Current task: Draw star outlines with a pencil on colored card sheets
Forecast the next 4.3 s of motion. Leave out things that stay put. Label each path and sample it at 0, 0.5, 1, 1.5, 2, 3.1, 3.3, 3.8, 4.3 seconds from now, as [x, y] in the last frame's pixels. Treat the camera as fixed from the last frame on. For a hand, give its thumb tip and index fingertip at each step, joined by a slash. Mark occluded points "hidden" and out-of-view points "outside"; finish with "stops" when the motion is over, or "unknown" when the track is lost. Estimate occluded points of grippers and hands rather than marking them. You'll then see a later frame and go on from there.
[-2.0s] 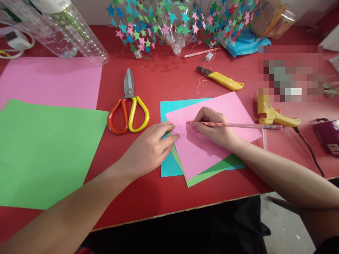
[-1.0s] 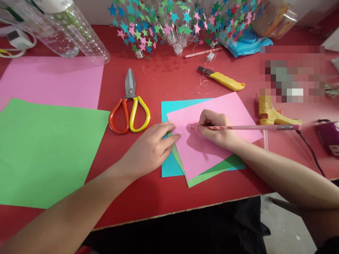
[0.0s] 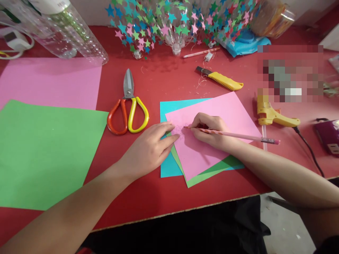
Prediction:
pink pencil with eraser: [231, 135] [238, 132] [238, 135] [236, 137] [242, 123] [230, 122] [232, 123] [230, 120] [229, 119]
left hand: [172, 142]/[179, 136] [171, 142]/[179, 137] [171, 142]/[179, 136] [171, 142]/[179, 136] [172, 141]/[178, 136] [177, 131]/[180, 130] [178, 134]/[184, 132] stops
right hand: [194, 130]/[197, 131] [196, 127]/[202, 129] [196, 130]/[202, 131] [197, 133]/[199, 135] [198, 118]/[201, 122] [197, 125]/[199, 125] [196, 123]/[197, 124] [198, 129]/[200, 130] [196, 130]/[199, 132]

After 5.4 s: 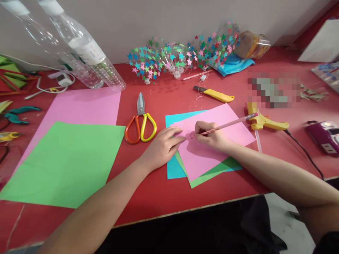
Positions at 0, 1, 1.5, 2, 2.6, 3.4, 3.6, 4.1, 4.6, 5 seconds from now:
right hand: [196, 136]/[201, 137] [194, 137]/[196, 139] [197, 136]/[200, 137] [198, 136]/[201, 137] [196, 138]/[198, 140] [198, 126]/[199, 126] [197, 130]/[199, 129] [197, 132]/[201, 132] [197, 130]/[201, 132] [196, 128]/[200, 131]

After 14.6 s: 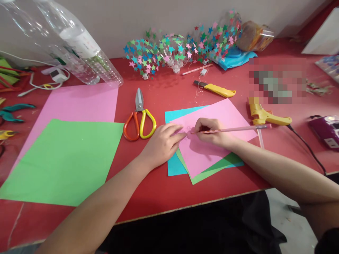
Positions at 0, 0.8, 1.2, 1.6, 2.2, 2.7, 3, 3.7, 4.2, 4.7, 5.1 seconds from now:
right hand: [199, 134]/[199, 133] [197, 131]/[199, 132] [197, 131]/[200, 132] [199, 133]/[201, 133] [199, 133]/[201, 134] [196, 133]/[197, 134] [197, 133]/[198, 134] [196, 130]/[203, 131] [197, 135]/[201, 136] [197, 127]/[200, 128] [196, 124]/[199, 128]

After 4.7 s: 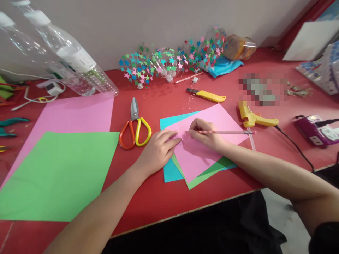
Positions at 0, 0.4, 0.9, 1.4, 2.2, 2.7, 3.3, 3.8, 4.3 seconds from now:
pink pencil with eraser: [219, 132] [220, 129] [223, 125] [220, 125] [218, 126] [218, 127] [222, 125] [222, 125] [218, 129]

